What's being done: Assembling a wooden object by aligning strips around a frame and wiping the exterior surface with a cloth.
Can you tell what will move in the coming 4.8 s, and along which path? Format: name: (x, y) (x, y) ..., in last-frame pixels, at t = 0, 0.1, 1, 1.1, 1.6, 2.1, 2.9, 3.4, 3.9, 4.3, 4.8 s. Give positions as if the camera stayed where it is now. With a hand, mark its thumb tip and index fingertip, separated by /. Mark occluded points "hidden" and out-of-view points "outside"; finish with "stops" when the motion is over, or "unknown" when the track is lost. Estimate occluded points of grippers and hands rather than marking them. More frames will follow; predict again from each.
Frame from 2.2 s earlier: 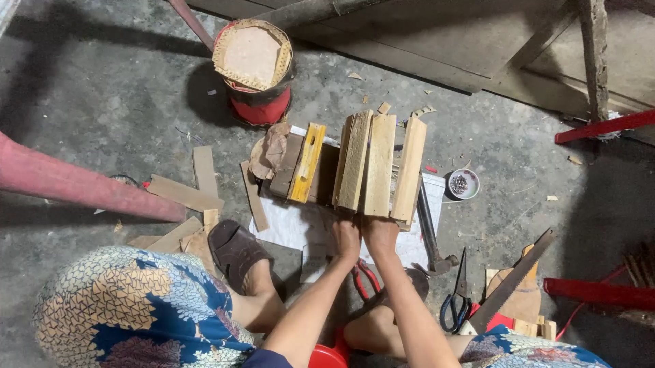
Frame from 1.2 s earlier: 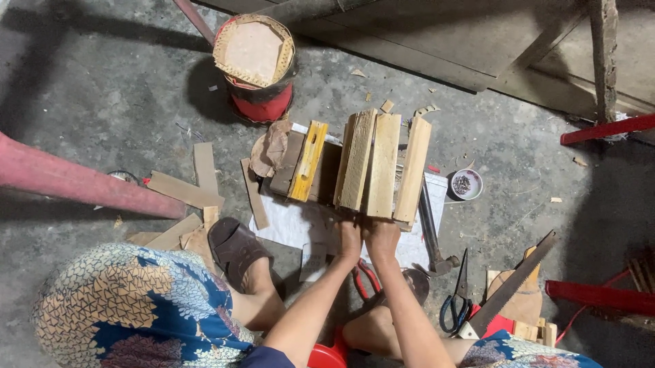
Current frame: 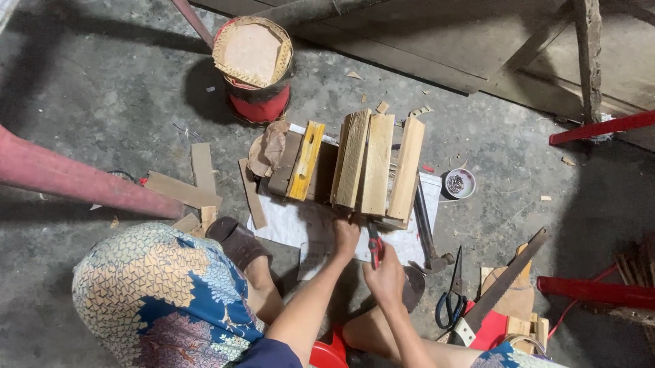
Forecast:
wooden slat cylinder frame: (377, 166) (377, 168) (376, 171) (377, 170) (379, 171) (377, 167) (380, 167) (380, 166) (380, 163) (379, 159) (369, 150)
red-handled pliers: (375, 246) (370, 241) (368, 235) (371, 235) (365, 236) (362, 233) (373, 231) (362, 232) (379, 224) (383, 224) (371, 255)
left hand: (354, 224)/(352, 225) (354, 224)/(354, 218) (355, 226)/(354, 224) (353, 228)/(352, 229) (353, 227)/(355, 225) (343, 209)/(329, 197) (352, 221)/(329, 197) (353, 217)/(329, 198) (349, 205)/(337, 196) (357, 204)/(345, 205) (344, 205)/(337, 199)
right hand: (369, 262)/(377, 243) (366, 257)/(379, 236) (365, 245)/(378, 234) (368, 241)/(380, 232) (361, 245)/(373, 240) (362, 237)/(372, 238) (367, 232)/(378, 229) (360, 235)/(367, 238) (376, 227)/(383, 227) (375, 233)/(388, 219) (368, 265)/(376, 263)

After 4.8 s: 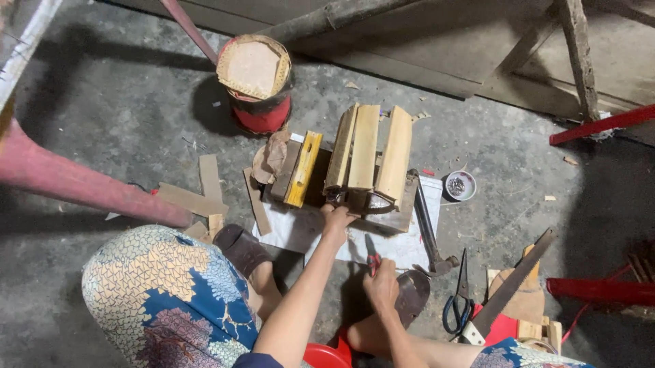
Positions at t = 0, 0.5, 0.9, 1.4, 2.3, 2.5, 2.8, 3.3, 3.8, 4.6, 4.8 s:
wooden slat cylinder frame: (367, 158) (370, 154) (373, 166) (367, 177) (388, 199) (389, 194) (388, 179) (380, 167) (376, 173) (384, 189) (383, 188)
red-handled pliers: (372, 259) (366, 260) (370, 274) stops
left hand: (345, 212)/(338, 206) (346, 195)/(343, 193) (341, 199)/(333, 198) (340, 188)/(331, 188) (333, 195)/(335, 193) (336, 192)/(336, 188) (336, 201)/(332, 196) (338, 202)/(329, 198) (327, 221)/(331, 212) (349, 234)/(347, 203) (366, 236)/(370, 221)
right hand: (371, 271)/(378, 269) (355, 271)/(377, 265) (413, 209)/(420, 204) (388, 214)/(393, 211) (439, 223)/(431, 214) (446, 216)/(439, 205) (446, 210)/(450, 199) (440, 210)/(438, 199) (419, 208)/(413, 195) stops

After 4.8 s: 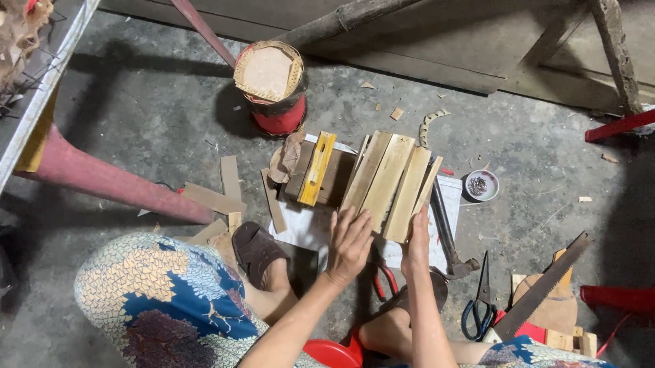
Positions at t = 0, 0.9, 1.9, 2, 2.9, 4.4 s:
wooden slat cylinder frame: (390, 186) (391, 186) (385, 179) stops
left hand: (372, 235)/(375, 219) (347, 203)/(337, 187) (344, 200)/(339, 192) (339, 198)/(334, 191) (329, 195)/(327, 189) (306, 199)/(307, 200)
right hand: (422, 206)/(424, 194) (423, 211)/(426, 200) (421, 210)/(435, 202) (420, 211)/(431, 202) (425, 212)/(423, 204) (502, 236)/(518, 225)

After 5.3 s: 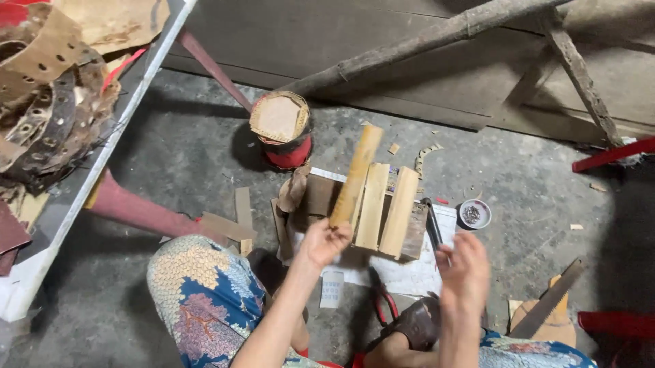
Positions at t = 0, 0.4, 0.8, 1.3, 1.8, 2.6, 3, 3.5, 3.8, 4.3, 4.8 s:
wooden slat cylinder frame: (384, 210) (384, 210) (384, 210) (384, 210) (384, 210) (375, 207) (376, 207) (377, 202) (378, 193) (375, 194) (376, 199)
yellow wooden strip: (355, 179) (431, 214) (409, 219) (484, 248) (412, 229) (398, 242) (401, 237) (400, 240) (392, 252) hidden hidden
left hand: (334, 219)/(349, 214) (376, 239)/(390, 239) (395, 237)/(398, 235) (310, 205)/(316, 202) (319, 242)/(308, 234) (343, 250)/(334, 242) (342, 249)/(325, 246) (345, 239)/(328, 243) (360, 238)/(345, 235) (347, 241)/(346, 237) (348, 237)/(343, 226)
right hand: (455, 239)/(459, 230) (422, 244)/(418, 244) (395, 251)/(399, 244) (449, 252)/(469, 250) (399, 253)/(405, 241) (396, 249)/(402, 238) (399, 250)/(402, 241) (398, 248)/(401, 244) (398, 249)/(404, 245) (387, 249)/(389, 245) (385, 254)/(391, 245)

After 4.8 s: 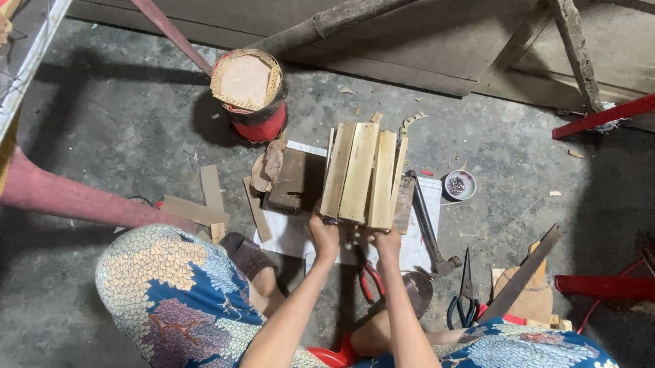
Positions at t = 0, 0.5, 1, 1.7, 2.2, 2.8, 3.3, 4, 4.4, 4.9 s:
red-handled pliers: (367, 276) (367, 276) (367, 276) (367, 276) (367, 276) (367, 276) (367, 276) (366, 260) (365, 246) (376, 242)
left hand: (332, 218)/(327, 206) (339, 221)/(333, 206) (347, 224)/(335, 208) (343, 221)/(333, 208) (343, 220)/(334, 212) (351, 211)/(332, 202) (350, 219)/(334, 211) (347, 228)/(328, 208) stops
right hand: (371, 233)/(376, 223) (378, 232)/(381, 224) (382, 231)/(386, 218) (376, 231)/(379, 221) (378, 230)/(385, 218) (366, 224)/(369, 228) (356, 224)/(360, 221) (361, 272)/(368, 272) (351, 258)/(363, 248) (363, 248)/(373, 241)

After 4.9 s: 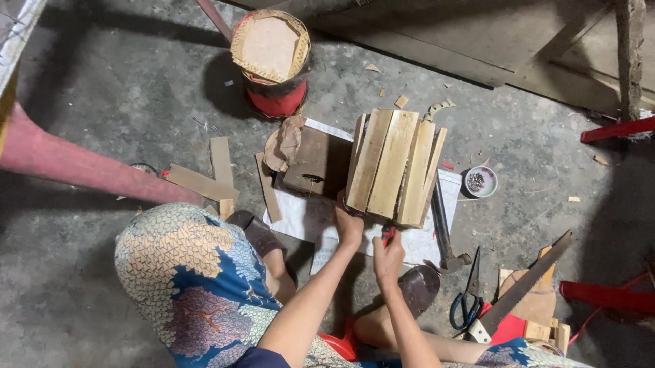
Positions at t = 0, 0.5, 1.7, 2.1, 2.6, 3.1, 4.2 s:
wooden slat cylinder frame: (394, 168) (394, 168) (394, 167) (395, 166) (393, 165) (393, 162) (385, 156)
red-handled pliers: (389, 235) (390, 236) (372, 230) (371, 231) (372, 229) (370, 249) (370, 266)
right hand: (375, 241)/(386, 234) (377, 237)/(389, 235) (363, 231)/(372, 237) (368, 231)/(380, 234) (369, 229)/(377, 234) (365, 257)/(372, 253) (420, 200)/(420, 189)

